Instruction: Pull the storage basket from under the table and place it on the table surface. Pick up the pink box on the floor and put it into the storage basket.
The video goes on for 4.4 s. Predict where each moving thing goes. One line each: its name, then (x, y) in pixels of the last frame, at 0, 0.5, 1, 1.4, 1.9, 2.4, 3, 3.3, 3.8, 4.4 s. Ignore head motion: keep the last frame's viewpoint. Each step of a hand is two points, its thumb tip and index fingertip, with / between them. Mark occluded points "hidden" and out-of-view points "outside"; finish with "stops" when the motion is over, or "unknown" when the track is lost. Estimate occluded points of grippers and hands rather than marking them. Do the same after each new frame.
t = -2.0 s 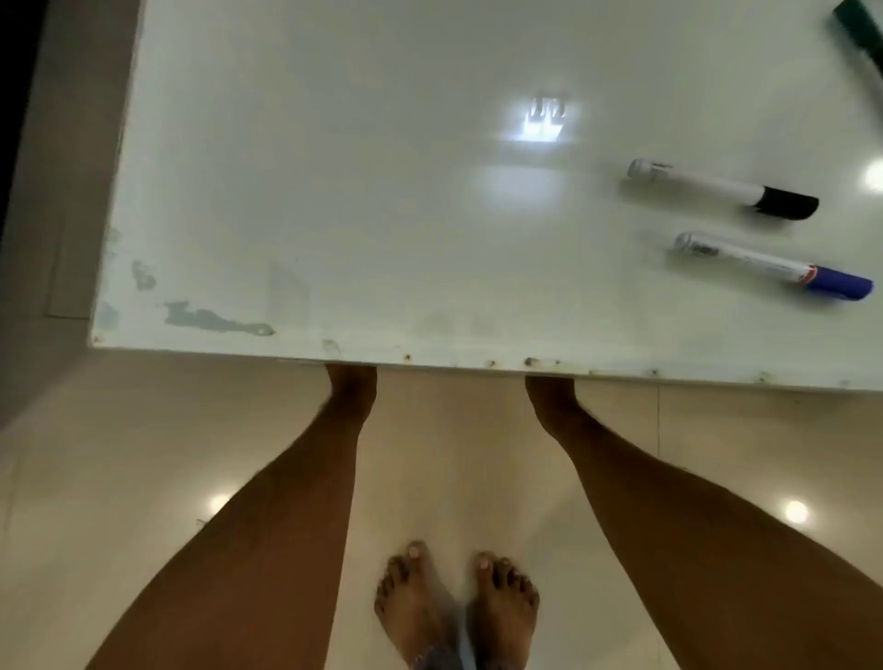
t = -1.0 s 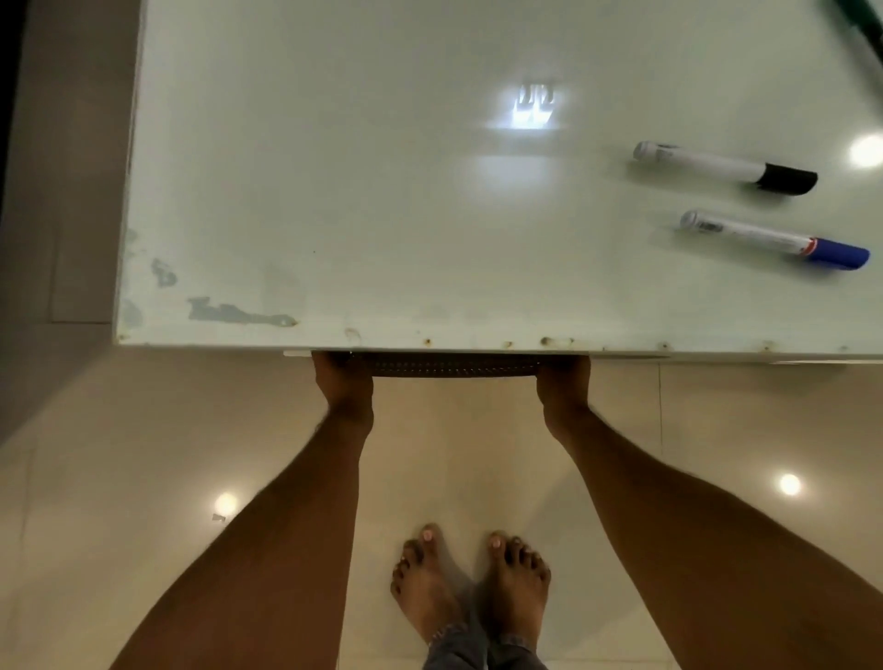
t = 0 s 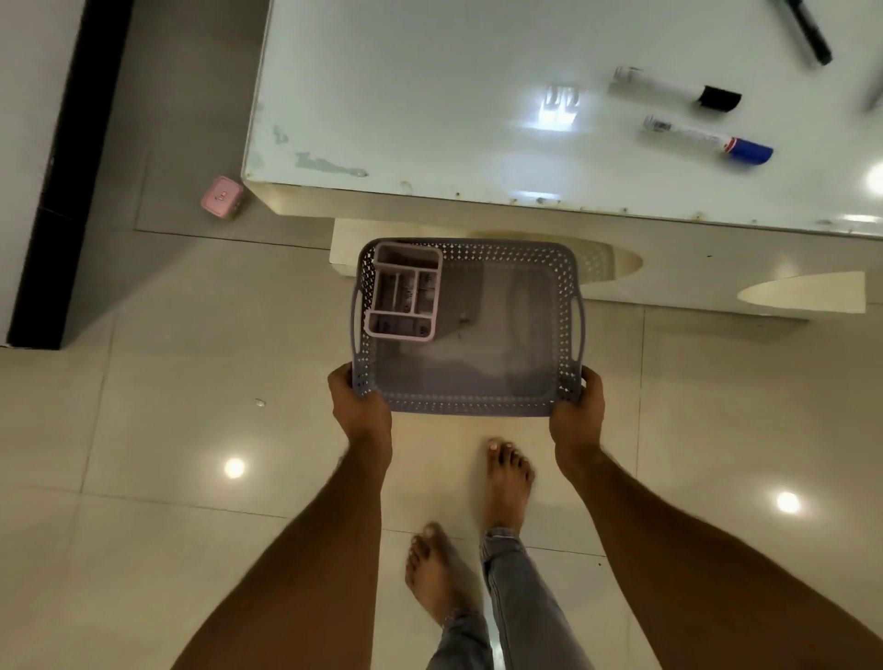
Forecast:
grey perforated storage basket: (469, 327) (468, 350) (486, 197) (465, 67) (457, 34) (456, 4) stops
left hand: (373, 373)/(364, 372) (344, 408)/(332, 405) (307, 242)/(292, 238) (291, 84)/(278, 84) (299, 43)/(294, 40) outside outside outside (104, 93)/(91, 91) (206, 193)/(213, 204)
right hand: (555, 387)/(569, 368) (579, 419)/(599, 398) (634, 283)/(664, 256) (610, 132)/(636, 104) (588, 89)/(603, 59) outside outside outside (163, 84)/(161, 49) (235, 194)/(235, 181)

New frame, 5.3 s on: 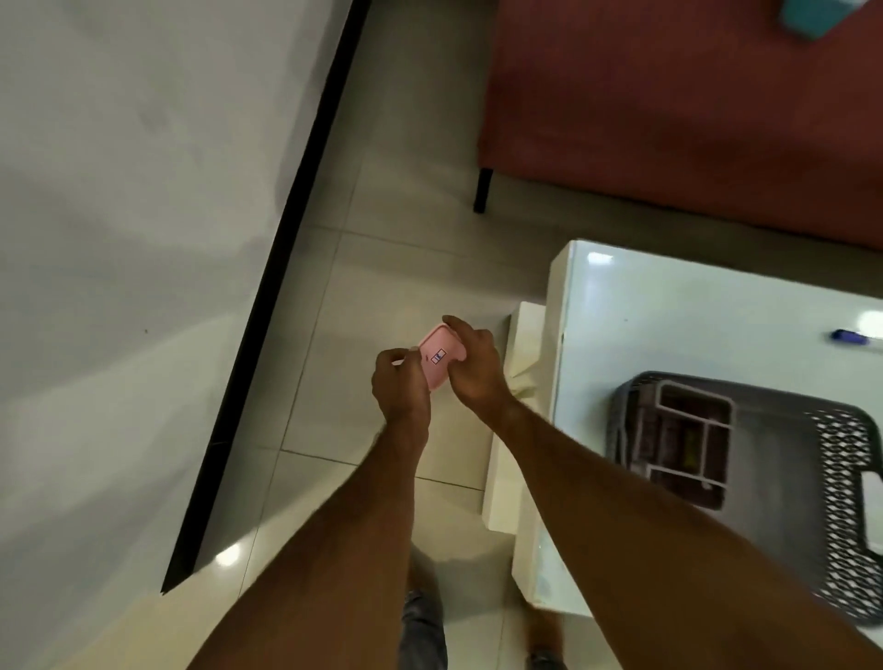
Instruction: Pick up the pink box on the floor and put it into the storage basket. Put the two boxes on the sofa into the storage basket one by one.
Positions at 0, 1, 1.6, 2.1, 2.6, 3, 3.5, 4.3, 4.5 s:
small pink box: (439, 355) (813, 447) (733, 424) (721, 404) (729, 423) stops
left hand: (414, 354)/(412, 351) (805, 455)/(784, 455) (762, 461)/(750, 453) (757, 425)/(741, 416) (795, 355)/(771, 333) (691, 195)/(677, 159) outside outside outside
right hand: (451, 356)/(449, 320) (843, 440)/(821, 416) (734, 427)/(723, 402) (733, 404)/(725, 388) (817, 342)/(804, 343) (743, 207)/(761, 199) outside outside outside/(879, 2)

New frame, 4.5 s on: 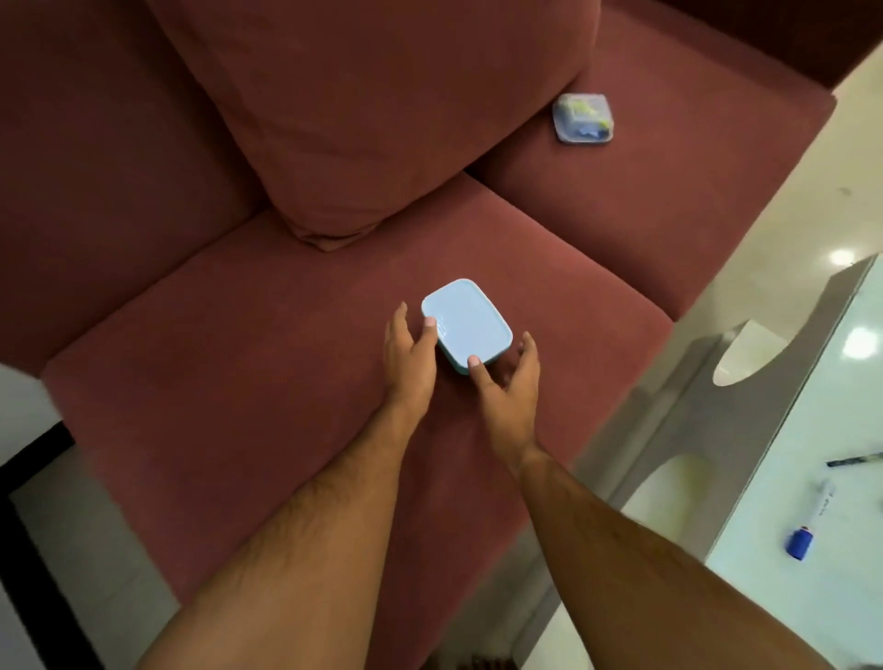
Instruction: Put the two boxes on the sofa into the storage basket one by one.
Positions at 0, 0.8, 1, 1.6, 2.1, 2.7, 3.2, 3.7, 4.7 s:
teal box with white lid: (466, 325) (600, 362) (688, 406) outside outside outside outside outside outside
left hand: (428, 319)/(401, 304) (599, 319)/(590, 317) (694, 361)/(683, 356) outside outside outside outside outside (652, 172)/(640, 156)
right hand: (468, 356)/(524, 334) (631, 384)/(658, 371) (734, 433)/(759, 428) outside outside outside outside outside (684, 161)/(695, 158)

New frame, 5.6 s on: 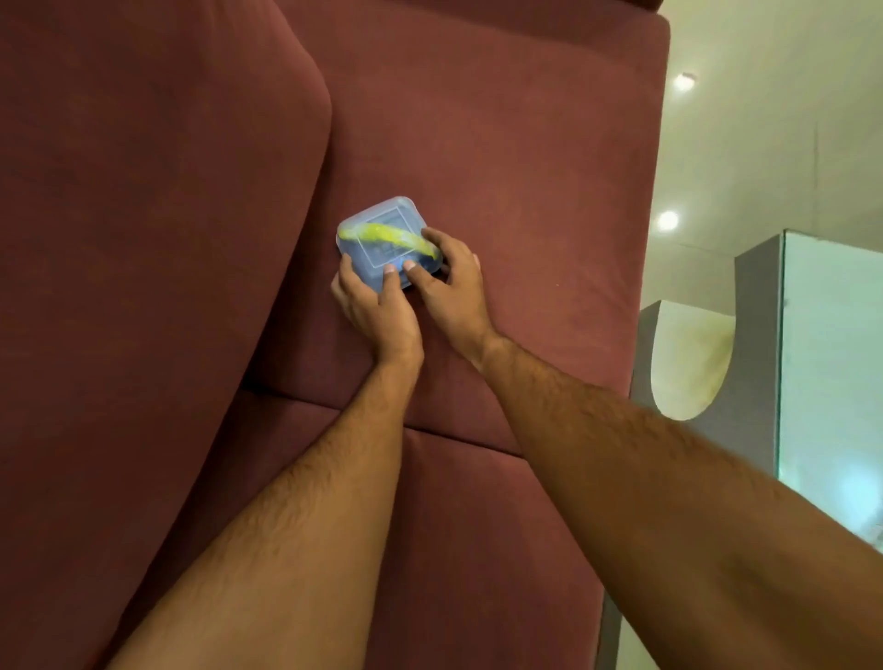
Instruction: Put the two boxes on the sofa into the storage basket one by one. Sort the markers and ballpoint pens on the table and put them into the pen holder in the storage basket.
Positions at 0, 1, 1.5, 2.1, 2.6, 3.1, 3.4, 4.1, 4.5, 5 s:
clear box with blue-grey lid: (388, 242) outside outside outside outside outside outside outside stops
left hand: (393, 263)/(355, 256) outside outside outside outside outside outside outside outside outside
right hand: (407, 270)/(423, 236) outside outside outside outside outside outside outside outside outside

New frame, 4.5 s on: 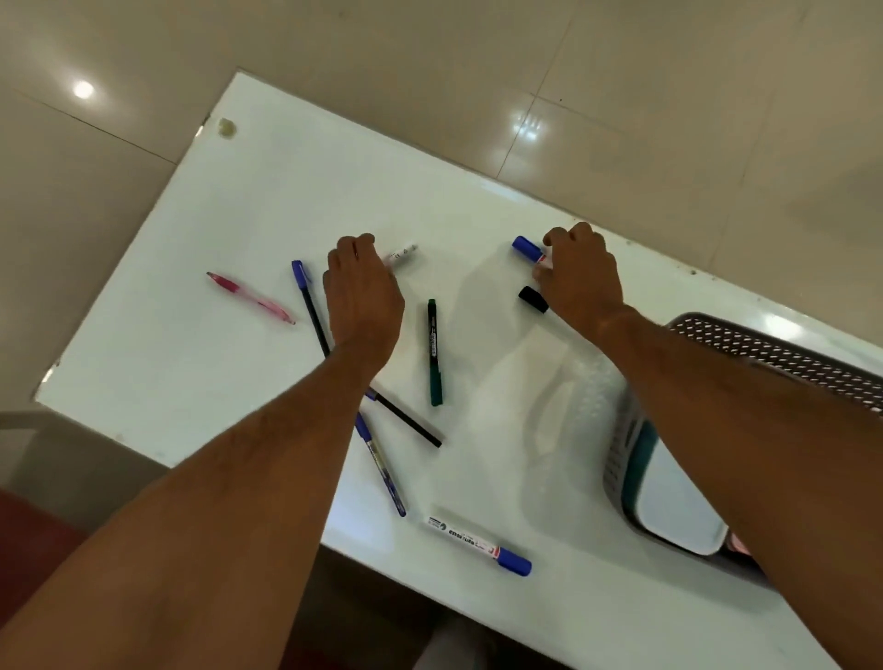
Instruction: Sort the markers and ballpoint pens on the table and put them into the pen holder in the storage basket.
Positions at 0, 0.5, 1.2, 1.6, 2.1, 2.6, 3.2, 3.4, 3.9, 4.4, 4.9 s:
white marker with blue cap: (538, 256) (557, 247) (565, 277) (651, 278) outside outside outside outside outside outside outside
white marker with black cap: (544, 307) (536, 303) (558, 286) (634, 280) outside outside outside outside outside outside outside
white marker with black cap: (389, 261) (406, 267) (471, 293) (585, 284) (831, 326) outside outside outside outside outside outside
dark green pen: (433, 352) (433, 352) (477, 300) (597, 290) (865, 336) outside outside outside outside outside outside
left hand: (377, 272)/(369, 244) (406, 274)/(394, 270) (470, 310)/(466, 318) (589, 309)/(593, 299) (854, 354)/(848, 344) outside outside outside outside (860, 440)/(865, 395) (525, 358)/(538, 315)
right hand: (546, 268)/(554, 250) (543, 261)/(563, 257) (566, 304)/(568, 292) (642, 296)/(644, 275) outside outside outside outside outside outside (546, 351)/(563, 319)

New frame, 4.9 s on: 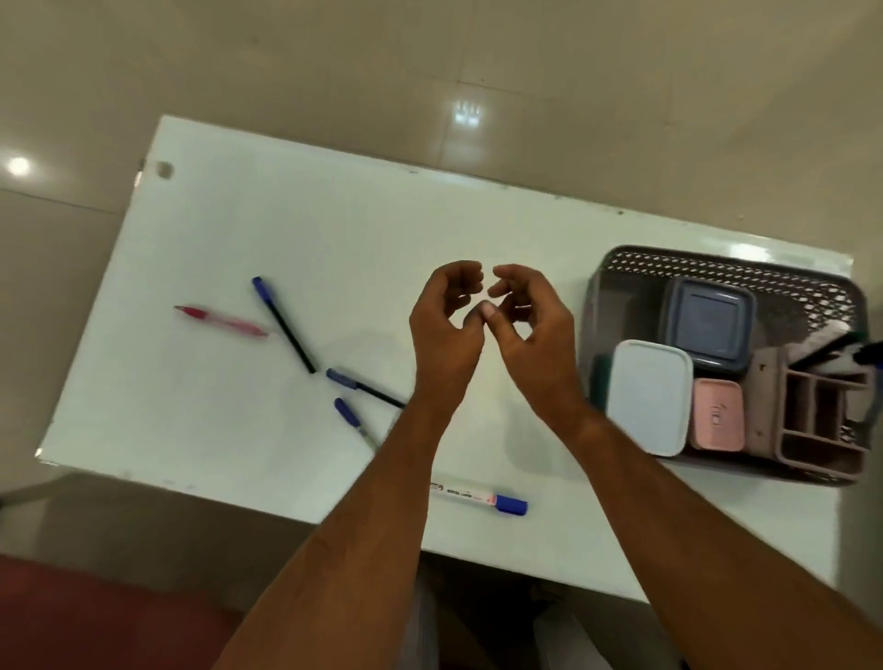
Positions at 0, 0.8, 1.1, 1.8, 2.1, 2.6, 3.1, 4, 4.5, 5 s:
pink ballpoint pen: (221, 321) (220, 318) (211, 311) (291, 303) (341, 286) (613, 318) (873, 390) (829, 438) (803, 436) (803, 436)
black pen with blue cap: (284, 325) (284, 325) (284, 325) (289, 302) (342, 285) (631, 334) outside (876, 450) (854, 470) (854, 470)
black pen with blue cap: (368, 390) (346, 385) (350, 382) (378, 352) (443, 333) (732, 374) outside outside outside outside
patterned pen with blue cap: (362, 428) (359, 408) (360, 399) (390, 365) (440, 343) (697, 375) outside outside (880, 468) (880, 468)
left hand: (475, 317)/(477, 275) (234, 315)/(188, 338) (220, 328)/(196, 326) (280, 320)/(273, 324) (335, 306)/(349, 308) (625, 364)/(645, 341) (875, 435)/outside (811, 442)/(846, 401) (611, 414)/(623, 393) (480, 497)/(487, 477)
right hand: (489, 306)/(497, 274) (352, 423)/(360, 394) (358, 408)/(365, 392) (404, 385)/(390, 373) (445, 359)/(426, 341) (719, 378)/(727, 337) outside outside (725, 462)/(738, 446) (495, 516)/(496, 482)

